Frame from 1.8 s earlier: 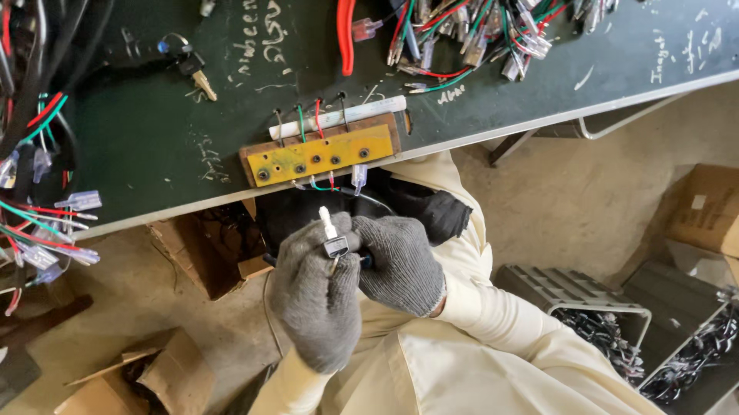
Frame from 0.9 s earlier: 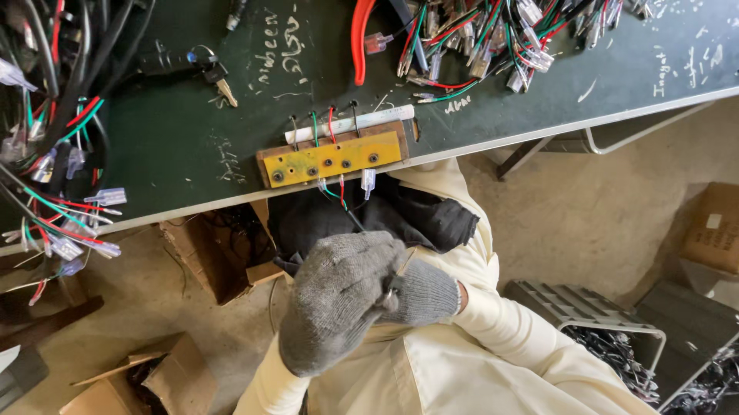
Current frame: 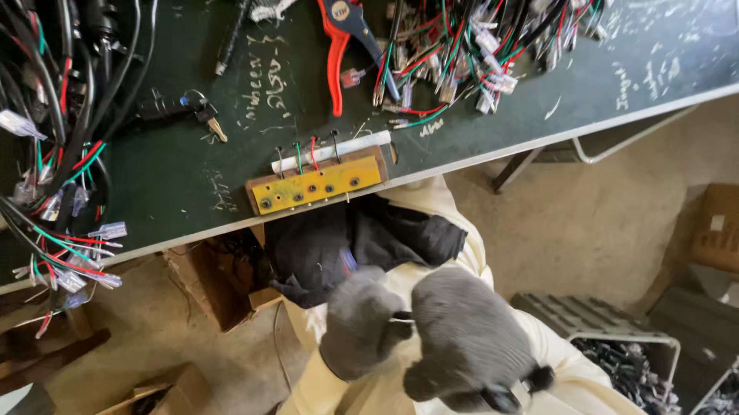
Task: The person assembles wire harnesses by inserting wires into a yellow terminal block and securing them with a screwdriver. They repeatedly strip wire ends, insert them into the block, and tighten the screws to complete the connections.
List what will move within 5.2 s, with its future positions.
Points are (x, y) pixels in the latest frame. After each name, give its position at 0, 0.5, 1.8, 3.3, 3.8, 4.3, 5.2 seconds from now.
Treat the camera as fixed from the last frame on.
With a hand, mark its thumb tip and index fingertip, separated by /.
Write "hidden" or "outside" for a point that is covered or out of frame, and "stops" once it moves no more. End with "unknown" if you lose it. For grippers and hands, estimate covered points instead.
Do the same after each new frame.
ignition switch with wire harness: hidden hidden (219, 249) (400, 247) (382, 270) (403, 252) (401, 245)
black-headed keys on ring: hidden hidden hidden (439, 215) (426, 221) (425, 218) (426, 212)
left hand: (410, 324)/(396, 307) (488, 120)/(450, 51) (303, 230)/(294, 197) (363, 265)/(361, 254) (330, 253)/(335, 249) (365, 266)/(360, 258) (357, 258)/(351, 253)
right hand: (435, 389)/(406, 320) (510, 286)/(606, 174) (437, 264)/(399, 204) (391, 249)/(394, 232) (399, 263)/(397, 249) (372, 262)/(369, 250) (382, 252)/(384, 241)

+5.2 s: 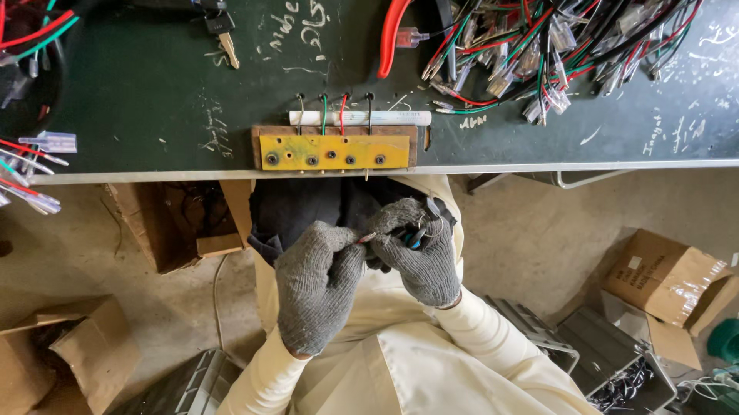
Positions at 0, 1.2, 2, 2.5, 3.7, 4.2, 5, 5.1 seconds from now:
ignition switch with wire harness: (402, 240) (402, 243) (399, 243) (395, 242) (380, 230) (378, 222) (375, 210) (375, 210)
black-headed keys on ring: (432, 210) (436, 222) (430, 213) (420, 208) (415, 195) (423, 191) stops
left hand: (356, 245)/(353, 239) (358, 249)/(355, 247) (350, 248)/(347, 244) (348, 247)/(345, 247) (328, 225)/(327, 223) (308, 209)/(305, 205) (316, 181)/(309, 188) (313, 183)/(308, 190)
right hand: (376, 240)/(380, 229) (377, 245)/(377, 235) (372, 243)/(371, 236) (364, 250)/(371, 241) (368, 192)/(352, 198) (362, 192)/(366, 190) stops

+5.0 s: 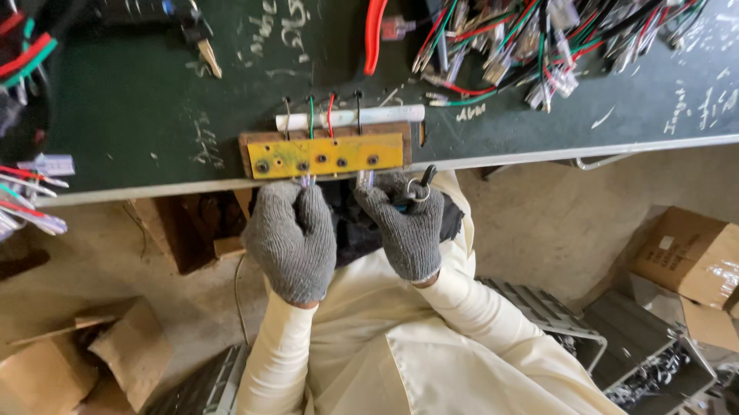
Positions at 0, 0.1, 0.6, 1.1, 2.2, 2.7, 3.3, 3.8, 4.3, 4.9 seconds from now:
ignition switch with wire harness: (375, 210) (375, 210) (370, 211) (373, 210) (377, 202) (361, 228) (346, 234) (354, 212) (369, 232) (378, 239)
black-headed keys on ring: (424, 182) (424, 181) (424, 182) (422, 182) (423, 180) (383, 254) (365, 261) (367, 250) (354, 274) (363, 286)
left hand: (311, 185)/(304, 192) (308, 187)/(304, 195) (296, 188)/(290, 201) (318, 211)/(313, 211) (343, 185)/(329, 189) (390, 286)/(361, 248) (387, 268)/(357, 273) (357, 233)/(346, 214) (351, 278)/(340, 265) (354, 294)/(347, 279)
right hand: (362, 189)/(363, 183) (362, 188)/(362, 185) (360, 190)/(364, 184) (360, 190)/(361, 184) (362, 191)/(360, 185) (355, 233)/(335, 233) (351, 257)/(355, 254) (336, 252)/(332, 245) (355, 239)/(346, 228) (357, 250)/(346, 237)

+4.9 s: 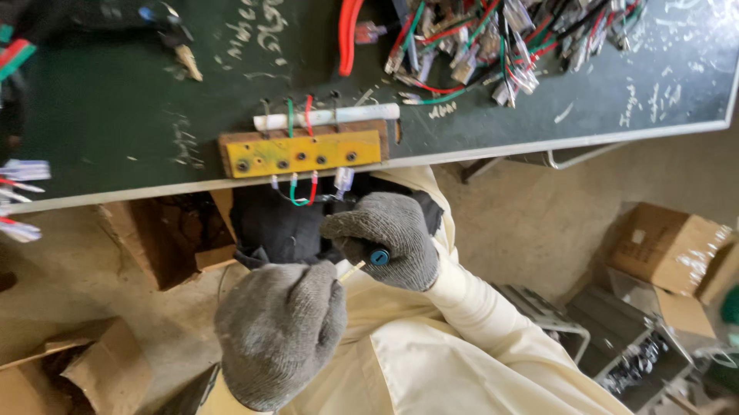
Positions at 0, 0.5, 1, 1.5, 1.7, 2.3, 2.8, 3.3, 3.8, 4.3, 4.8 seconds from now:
black-headed keys on ring: (346, 274) (353, 289) (333, 297) (346, 289) (346, 290) (339, 286) (346, 291) (348, 291) (352, 286) (352, 285) (352, 291)
left hand: (339, 283)/(330, 267) (348, 297)/(332, 282) (349, 291)/(335, 265) (357, 284)/(349, 265) (359, 276)/(352, 259) (350, 281)/(348, 261) (355, 280)/(354, 267) (355, 280)/(353, 270) (363, 284)/(356, 265) (356, 276)/(357, 269) (362, 284)/(360, 267)
right hand: (340, 243)/(329, 229) (333, 249)/(325, 234) (324, 256)/(323, 236) (325, 251)/(325, 225) (326, 251)/(328, 222) (334, 249)/(328, 221) (329, 249)/(330, 220) (332, 255)/(331, 221) (331, 256)/(332, 220) (333, 255)/(332, 221) (334, 241)/(336, 214)

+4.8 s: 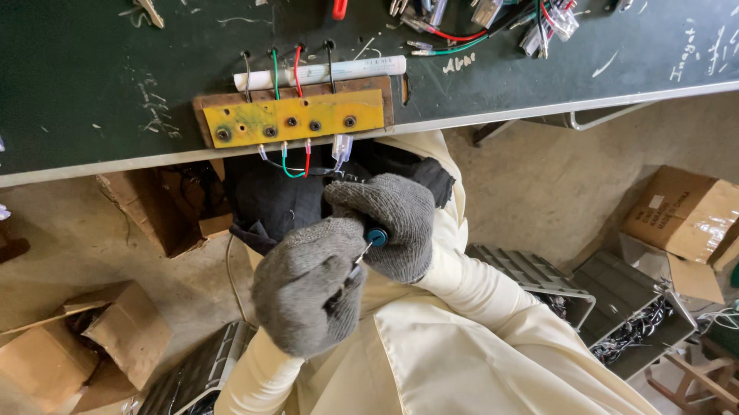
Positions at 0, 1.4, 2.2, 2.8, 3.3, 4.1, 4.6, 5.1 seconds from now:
ignition switch with wire harness: (363, 209) (362, 208) (364, 221) (335, 208) (404, 331) hidden hidden hidden
black-headed keys on ring: (352, 272) (321, 281) (353, 293) (431, 318) (521, 346) hidden hidden hidden
left hand: (364, 263)/(361, 246) (329, 279)/(319, 258) (365, 287)/(348, 274) (384, 280)/(388, 263) (409, 331)/(382, 319) (207, 266)/(193, 252) unknown
right hand: (333, 217)/(334, 187) (339, 218)/(334, 211) (342, 259)/(321, 231) (354, 262)/(345, 244) (407, 371)/(396, 292) (342, 271)/(315, 230) (326, 256)/(300, 211) (379, 252)/(363, 184)

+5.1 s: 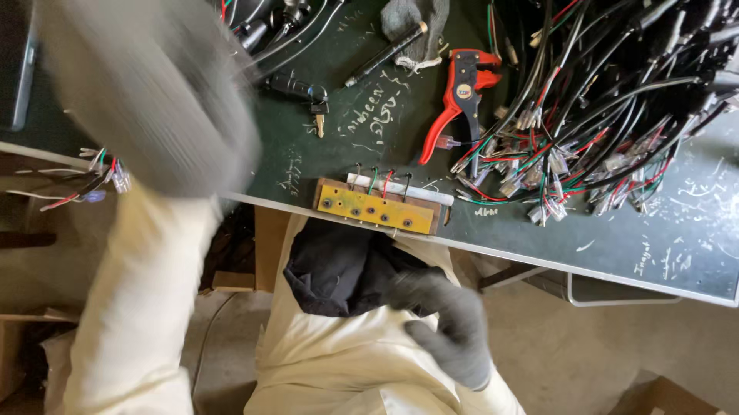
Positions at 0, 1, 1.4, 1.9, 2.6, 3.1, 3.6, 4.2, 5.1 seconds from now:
ignition switch harness with keys: hidden (396, 315) (381, 307) (383, 313) (406, 310) (403, 306) (405, 306) (408, 303) (397, 287)
left hand: (254, 94)/(232, 53) (354, 306)/(354, 294) (347, 286)/(343, 288) (355, 287)/(353, 280) (366, 307)/(365, 298) (361, 302)/(359, 298) (364, 300)/(361, 299) (376, 301)/(369, 294) (366, 282)/(363, 274)
right hand: (402, 323)/(403, 272) (392, 315)/(382, 294) (394, 294)/(386, 291) (387, 296)/(382, 290) (376, 308)/(382, 298) (374, 311)/(375, 294) (373, 309)/(377, 290) (386, 302)/(389, 292) (392, 269)/(381, 274)

